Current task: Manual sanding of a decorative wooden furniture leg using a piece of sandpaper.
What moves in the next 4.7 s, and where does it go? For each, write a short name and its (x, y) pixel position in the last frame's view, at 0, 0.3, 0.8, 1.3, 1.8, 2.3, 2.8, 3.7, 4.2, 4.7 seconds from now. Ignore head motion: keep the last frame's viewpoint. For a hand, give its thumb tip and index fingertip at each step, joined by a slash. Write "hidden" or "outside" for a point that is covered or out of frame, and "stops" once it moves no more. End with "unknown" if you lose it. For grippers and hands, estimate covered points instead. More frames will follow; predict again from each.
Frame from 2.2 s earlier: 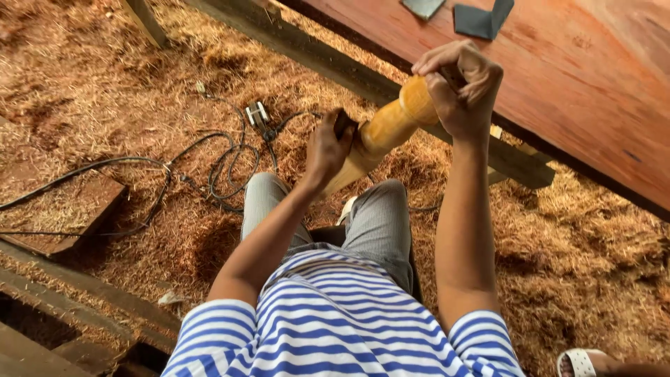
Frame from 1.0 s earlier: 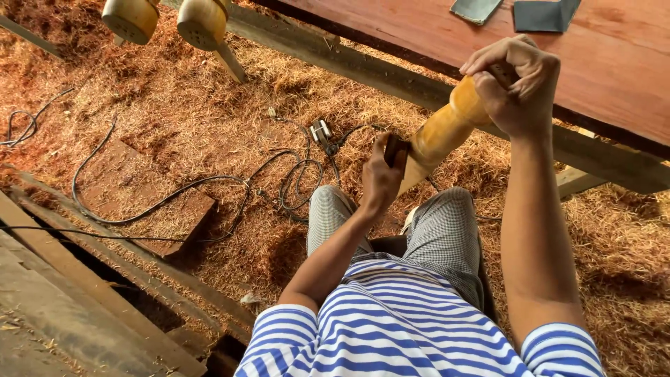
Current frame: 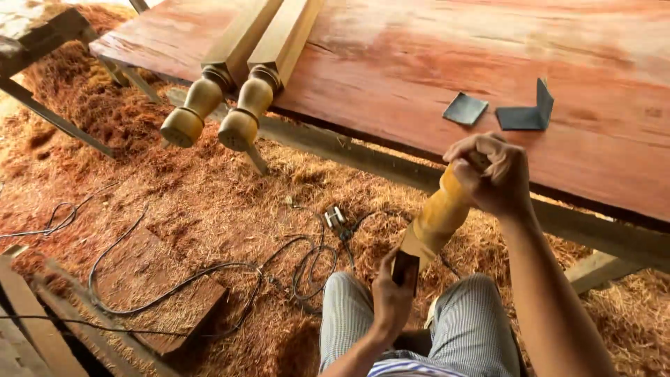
turned yellow wooden furniture leg: (434, 223) (437, 212) (433, 209) (430, 212) (427, 214) (428, 214) (444, 225) (477, 231) (457, 232) (457, 235)
small dark folded sandpaper: (405, 269) (396, 229) (396, 233) (395, 234) (393, 236) (396, 238) (386, 230) (412, 252) (417, 248) (414, 246)
left hand: (408, 267)/(394, 247) (404, 227)/(382, 210) (401, 235)/(382, 215) (399, 231)/(382, 217) (398, 233)/(384, 218) (401, 233)/(387, 219) (389, 227)/(384, 220) (422, 251)/(418, 234) (438, 255)/(422, 239) (430, 249)/(423, 245)
right hand: (465, 161)/(457, 162) (460, 150)/(453, 148) (446, 148)/(442, 149) (447, 151)/(443, 150) (454, 155)/(447, 155) (462, 154)/(453, 155) (474, 197)/(507, 166) (495, 205)/(509, 189) (468, 207)/(483, 192) (465, 214)/(484, 194)

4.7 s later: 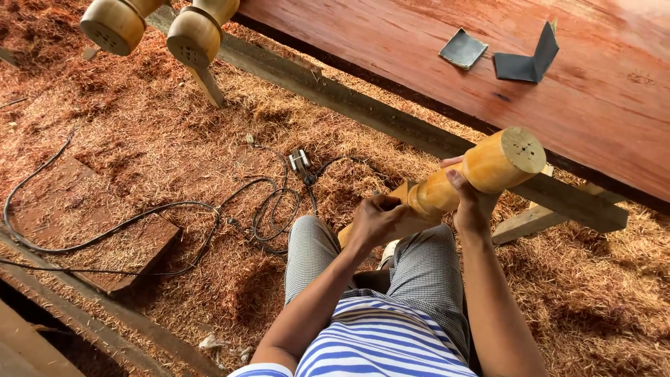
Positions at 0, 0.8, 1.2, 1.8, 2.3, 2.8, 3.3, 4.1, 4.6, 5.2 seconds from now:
turned yellow wooden furniture leg: (438, 193) (441, 185) (437, 175) (428, 158) (425, 157) (426, 158) (427, 163) (434, 162) stops
small dark folded sandpaper: (389, 204) (375, 198) (393, 187) (393, 157) (391, 150) (391, 150) (396, 159) (405, 146) (403, 147) (396, 156)
left hand: (406, 208)/(398, 204) (379, 201)/(358, 173) (399, 193)/(382, 162) (398, 159)/(387, 138) (396, 153)/(385, 130) (395, 154)/(386, 130) (400, 157)/(392, 134) (409, 153)/(406, 129) (408, 156)/(403, 129) (404, 160)/(399, 135)
right hand: (449, 172)/(469, 154) (457, 177)/(467, 140) (480, 128)/(501, 100) (429, 78)/(452, 93) (430, 70)/(451, 90) (429, 72)/(448, 87) (439, 77)/(459, 89) (440, 81)/(459, 90) stops

